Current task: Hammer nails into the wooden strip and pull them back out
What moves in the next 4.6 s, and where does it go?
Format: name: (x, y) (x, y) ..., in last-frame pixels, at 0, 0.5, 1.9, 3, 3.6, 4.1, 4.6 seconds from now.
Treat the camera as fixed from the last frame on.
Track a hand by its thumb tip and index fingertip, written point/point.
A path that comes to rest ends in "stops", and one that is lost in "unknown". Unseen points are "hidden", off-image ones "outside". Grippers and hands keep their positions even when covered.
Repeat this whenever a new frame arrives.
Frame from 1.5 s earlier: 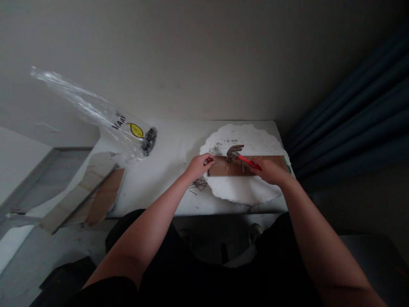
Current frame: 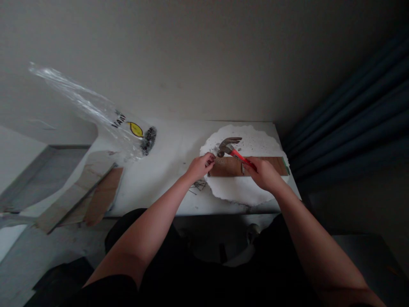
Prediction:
red-handled claw hammer: (237, 154) (230, 157) (229, 159) (228, 160) (228, 162) (227, 165) (240, 158)
left hand: (214, 164)/(215, 160) (214, 165)/(214, 154) (214, 164)/(213, 161) (214, 164)/(212, 165) (197, 158)/(199, 153) (191, 180)/(190, 178) (193, 177)/(192, 175)
right hand: (245, 165)/(242, 164) (238, 167)/(237, 166) (239, 169)/(238, 167) (236, 169)/(235, 167) (235, 173)/(234, 169) (236, 173)/(235, 171) (246, 166)/(246, 167)

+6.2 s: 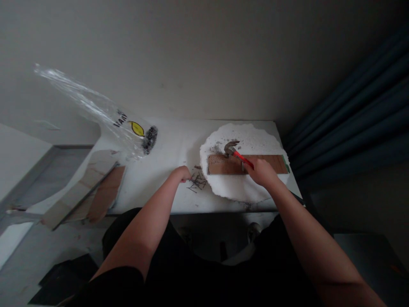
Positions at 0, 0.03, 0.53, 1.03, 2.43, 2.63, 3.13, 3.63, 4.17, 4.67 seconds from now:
red-handled claw hammer: (239, 156) (239, 156) (239, 156) (239, 155) (230, 156) (229, 156) (231, 156) (232, 155) (230, 156) (229, 160)
small metal nail: (190, 179) (190, 179) (213, 152) (216, 156) (214, 160) stops
left hand: (191, 179)/(190, 179) (192, 179)/(190, 178) (213, 154)/(214, 152) (216, 160)/(218, 157) (216, 161)/(213, 151) (216, 161)/(213, 152) (216, 162)/(213, 152) (216, 162)/(214, 152) (216, 162)/(213, 154) (210, 162)/(210, 152)
right hand: (245, 164)/(245, 164) (245, 164)/(245, 164) (246, 164)/(244, 163) (246, 164)/(245, 164) (239, 165)/(238, 161) (239, 165)/(237, 162) (239, 166)/(239, 165) (240, 166)/(240, 164) (239, 168)/(238, 165) (237, 169)/(237, 167)

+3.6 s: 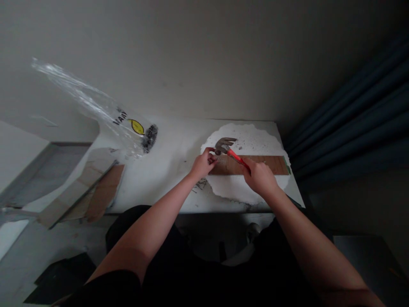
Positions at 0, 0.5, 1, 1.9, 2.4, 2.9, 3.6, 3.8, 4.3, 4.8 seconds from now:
red-handled claw hammer: (233, 155) (231, 157) (229, 161) (228, 162) (235, 154) stops
small metal nail: hidden hidden hidden hidden hidden hidden (205, 154) (215, 157) (217, 159) (217, 159)
left hand: (216, 162)/(215, 152) (216, 162)/(213, 154) (210, 162)/(211, 152) (198, 178)/(197, 176) (193, 177)/(193, 174) unknown

